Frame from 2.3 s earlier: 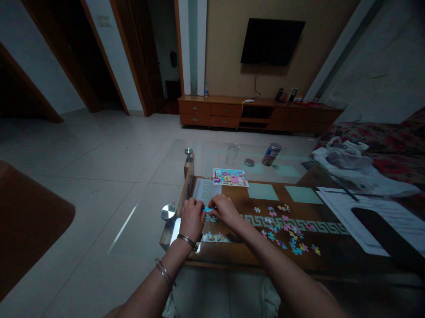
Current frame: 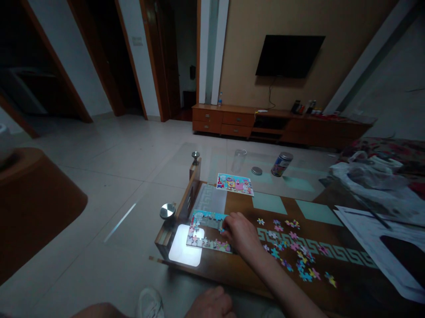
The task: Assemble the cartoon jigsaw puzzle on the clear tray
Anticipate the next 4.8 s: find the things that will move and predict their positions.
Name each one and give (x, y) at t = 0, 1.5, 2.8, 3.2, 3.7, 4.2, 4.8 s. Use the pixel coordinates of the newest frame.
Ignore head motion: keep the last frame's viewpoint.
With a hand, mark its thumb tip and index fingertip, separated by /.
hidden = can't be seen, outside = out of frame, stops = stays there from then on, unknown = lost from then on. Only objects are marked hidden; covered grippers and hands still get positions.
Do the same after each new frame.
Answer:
small blue jigsaw piece: hidden (223, 221) (212, 218) (213, 216) (214, 217) hidden hidden
left hand: (228, 309)/outside (208, 241)/(216, 244) (210, 219)/(212, 216) (208, 216)/(209, 217) (208, 216)/(210, 217) (187, 197)/(188, 198) (190, 218)/(192, 213)
right hand: (227, 231)/(225, 230) (229, 220)/(223, 219) (216, 216)/(215, 215) (219, 215)/(218, 214) (220, 219)/(219, 218) (251, 219)/(248, 221) (245, 238)/(239, 234)

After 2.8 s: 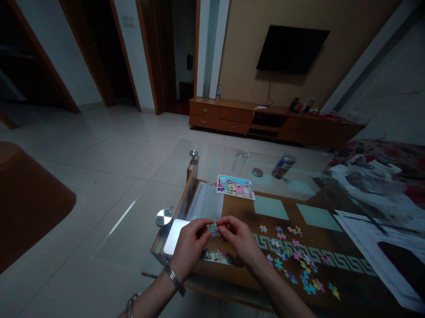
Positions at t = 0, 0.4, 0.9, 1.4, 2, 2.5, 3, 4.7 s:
partly assembled cartoon jigsaw puzzle: (215, 242) (215, 242) (215, 242) (215, 242) (215, 243) (218, 244) stops
left hand: (212, 230)/(214, 226) (210, 227)/(210, 227) (210, 228)/(212, 228) (187, 207)/(187, 206) (189, 227)/(191, 221) (192, 228)/(192, 221) (191, 232)/(199, 236) (186, 254)/(196, 233)
right hand: (219, 227)/(217, 226) (222, 226)/(220, 224) (223, 230)/(222, 228) (254, 227)/(251, 230) (249, 249)/(242, 244) (248, 252)/(244, 247) (257, 257)/(251, 256) (240, 280)/(230, 281)

